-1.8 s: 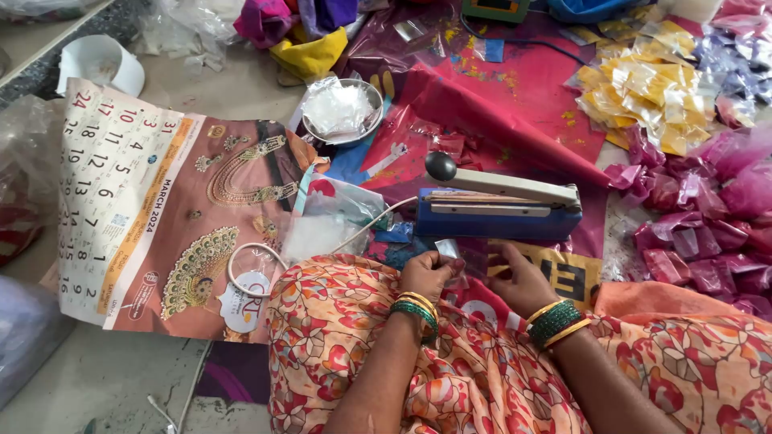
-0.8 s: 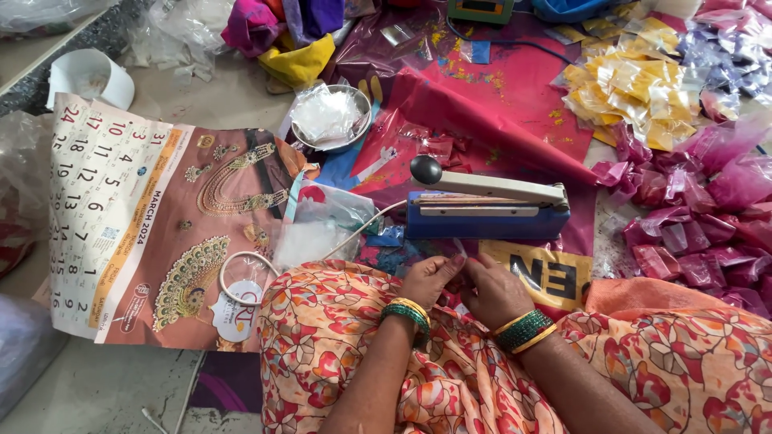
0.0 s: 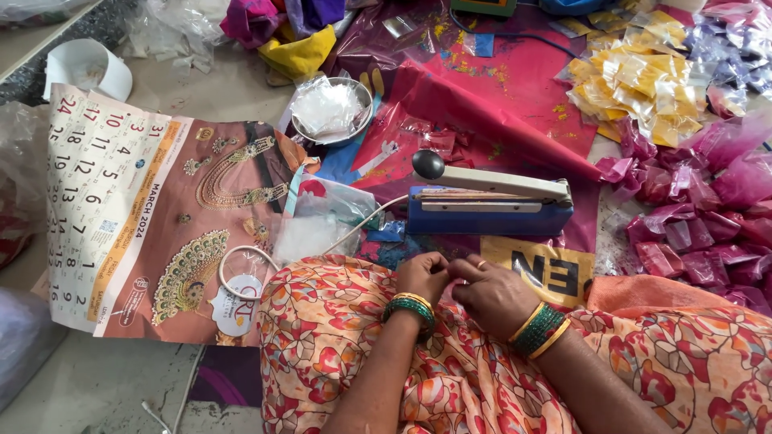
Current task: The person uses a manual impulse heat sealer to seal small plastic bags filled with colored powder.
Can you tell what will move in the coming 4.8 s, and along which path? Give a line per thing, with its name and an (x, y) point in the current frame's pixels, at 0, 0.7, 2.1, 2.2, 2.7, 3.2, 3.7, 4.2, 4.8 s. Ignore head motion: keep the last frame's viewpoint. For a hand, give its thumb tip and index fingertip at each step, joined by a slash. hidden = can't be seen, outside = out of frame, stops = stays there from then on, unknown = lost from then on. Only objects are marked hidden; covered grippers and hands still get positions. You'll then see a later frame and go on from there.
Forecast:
small clear plastic bag: (456, 278) (458, 277) (382, 247) (354, 240) (389, 254) (397, 253) (438, 274) (443, 271) (458, 276)
blue powder packet: (386, 230) (386, 230) hidden hidden hidden hidden (493, 270) (491, 245) (504, 246)
left hand: (456, 267)/(449, 272) (477, 284)/(467, 262) (409, 280)/(396, 220) (393, 269)/(373, 212) (416, 285)/(403, 220) (418, 284)/(421, 221) (453, 306)/(462, 256) (455, 301)/(462, 255) (460, 310)/(477, 266)
right hand: (465, 297)/(450, 290) (481, 305)/(476, 308) (457, 257)/(456, 250) (429, 267)/(427, 256) (414, 248)/(404, 236) (471, 245)/(472, 233) (509, 269)/(508, 261) (491, 254)/(495, 239) (504, 261)/(508, 253)

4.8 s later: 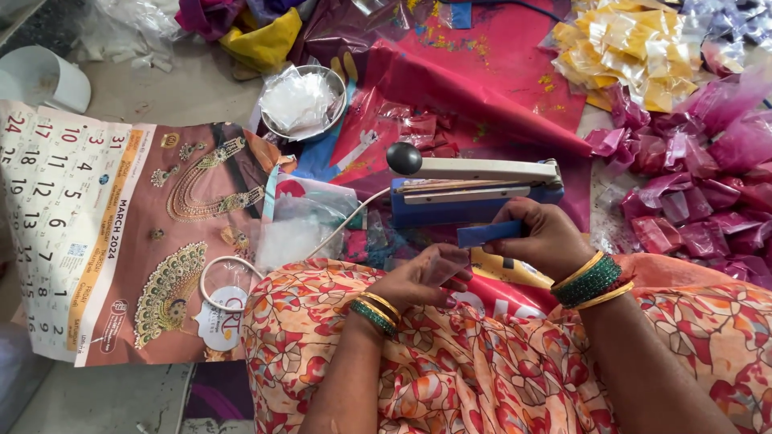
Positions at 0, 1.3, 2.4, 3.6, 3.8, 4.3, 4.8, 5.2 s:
small clear plastic bag: (445, 268) (457, 268) (446, 264) (432, 255) (424, 258) (447, 248) (445, 241) (441, 244)
blue powder packet: (489, 234) (475, 265) (458, 264) (463, 255) (462, 245) (464, 242) (455, 251) (452, 252)
left hand: (449, 302)/(464, 255) (452, 285)/(466, 261) (439, 245)/(444, 250) (420, 233)/(421, 235) (399, 242)/(411, 232) (453, 262)/(447, 243) (438, 244)/(436, 241) (432, 228)/(429, 219)
right hand: (491, 248)/(495, 239) (486, 260)/(467, 242) (467, 258)/(462, 259) (464, 241)/(461, 239) (472, 229)/(472, 228) (483, 227)/(473, 225) (461, 242)/(459, 231) (459, 249)/(466, 237)

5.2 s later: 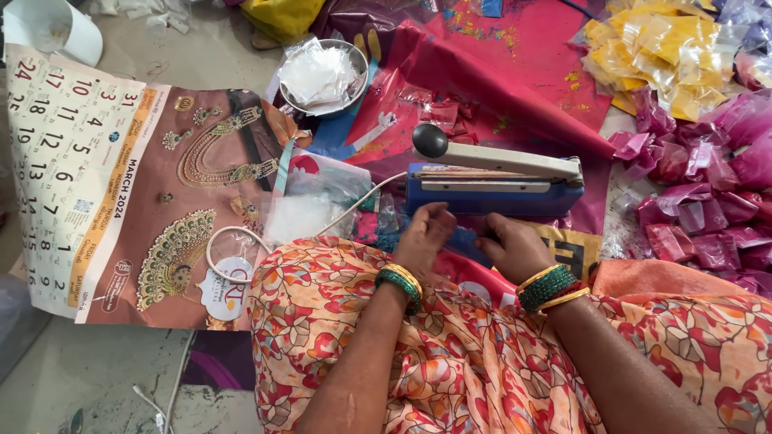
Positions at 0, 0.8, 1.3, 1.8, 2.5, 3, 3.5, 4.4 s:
small clear plastic bag: (458, 235) (429, 241) (458, 241) (439, 235) (469, 245) stops
blue powder packet: (468, 244) (458, 242) (480, 255) (469, 275) (510, 212) (487, 223) (480, 242) (482, 244)
left hand: (454, 218)/(448, 209) (399, 207)/(403, 199) (448, 236)/(449, 237) (428, 211)/(428, 227) (475, 253)/(461, 252) (471, 260)/(467, 253) (474, 261)/(465, 249) (474, 260)/(451, 245)
right hand: (476, 242)/(484, 230) (447, 262)/(453, 253) (475, 245)/(475, 242) (453, 261)/(464, 263) (524, 222)/(526, 191) (499, 228)/(501, 215) (494, 245)/(489, 232) (495, 251)/(485, 240)

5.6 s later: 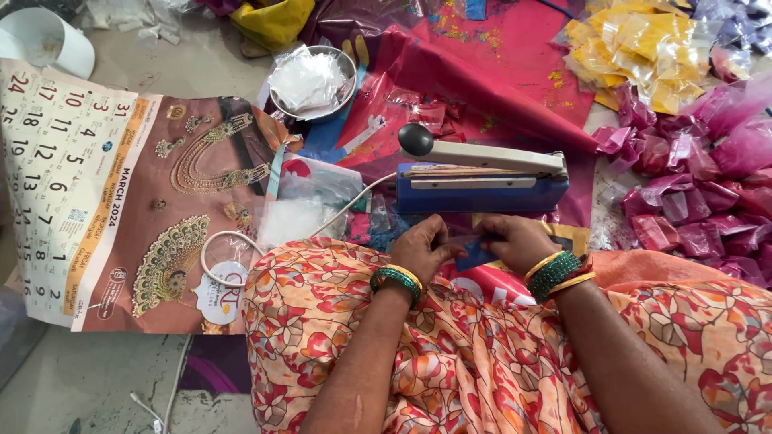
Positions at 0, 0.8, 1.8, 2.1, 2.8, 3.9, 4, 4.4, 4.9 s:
small clear plastic bag: (462, 242) (452, 237) (448, 232) (448, 231) (456, 228) (451, 231) (449, 231) (445, 236) (444, 249)
blue powder packet: (475, 253) (470, 259) (486, 261) (475, 285) (491, 275) (486, 276) (484, 276) (483, 286) (484, 291)
left hand: (465, 250)/(439, 238) (453, 243)/(436, 241) (438, 220)/(420, 212) (437, 229)/(441, 239) (441, 231)/(451, 228) (443, 230)/(450, 228) (440, 229)/(444, 228) (442, 234)/(429, 235) (443, 236)/(436, 241)
right hand: (486, 246)/(476, 231) (477, 250)/(462, 227) (468, 231)/(469, 229) (456, 257)/(456, 249) (464, 229)/(470, 234) (460, 231)/(463, 233) (460, 231)/(465, 231) (457, 250)/(451, 217) (452, 258)/(455, 235)

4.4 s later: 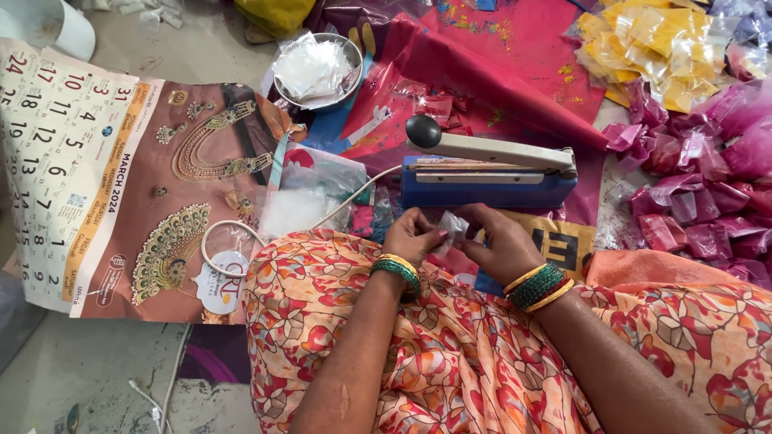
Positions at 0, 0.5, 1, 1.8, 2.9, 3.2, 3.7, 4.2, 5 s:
small clear plastic bag: (450, 230) (448, 244) (451, 240) (450, 241) (460, 247) (458, 228) (455, 222) (455, 223) (451, 228)
blue powder packet: (487, 282) (488, 286) (490, 286) hidden (514, 295) (516, 265) (495, 213) (483, 221) (478, 226)
left hand: (446, 229)/(433, 229) (447, 230)/(440, 235) (461, 243)/(437, 242) (444, 235)/(439, 224) (468, 275)/(475, 219) (461, 257)/(459, 207) (462, 254)/(450, 193) (459, 256)/(450, 192) (464, 238)/(430, 185)
right hand: (462, 245)/(457, 211) (456, 253)/(460, 230) (463, 254)/(459, 228) (468, 247)/(455, 241) (477, 268)/(453, 262) (496, 233)/(480, 216) (518, 203)/(514, 190) (499, 214)/(494, 206) (492, 222)/(488, 214)

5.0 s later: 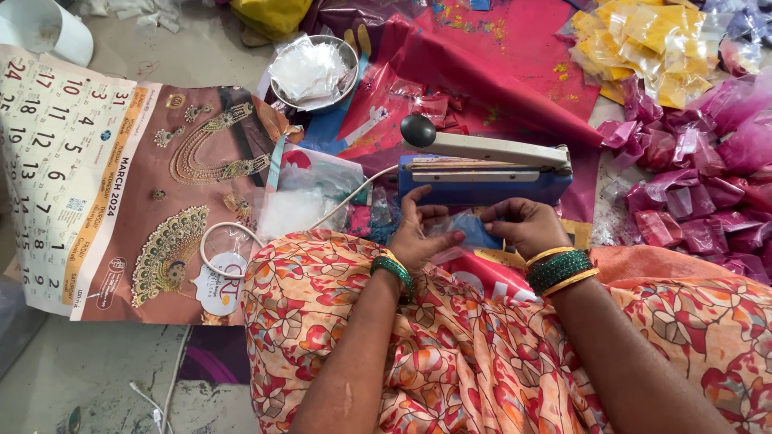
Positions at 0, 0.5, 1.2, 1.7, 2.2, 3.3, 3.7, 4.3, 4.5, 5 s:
small clear plastic bag: (449, 231) (445, 218) (438, 217) (439, 208) (445, 221) (457, 235) (461, 229) (458, 232) stops
blue powder packet: (476, 229) (470, 222) (462, 223) (462, 220) (468, 235) (483, 239) (494, 229) (488, 225) stops
left hand: (462, 242)/(428, 189) (453, 235)/(445, 218) (450, 234)/(428, 206) (448, 229)/(439, 222) (451, 237)/(441, 226) (459, 234)/(471, 233) (458, 229)/(470, 226) stops
right hand: (490, 226)/(486, 217) (491, 226)/(488, 210) (479, 230)/(478, 215) (476, 231)/(479, 216) (482, 248)/(488, 238) (506, 240)/(498, 234) (517, 233)/(514, 229) (509, 228)/(507, 224) (505, 228)/(503, 222) (494, 228)/(494, 227)

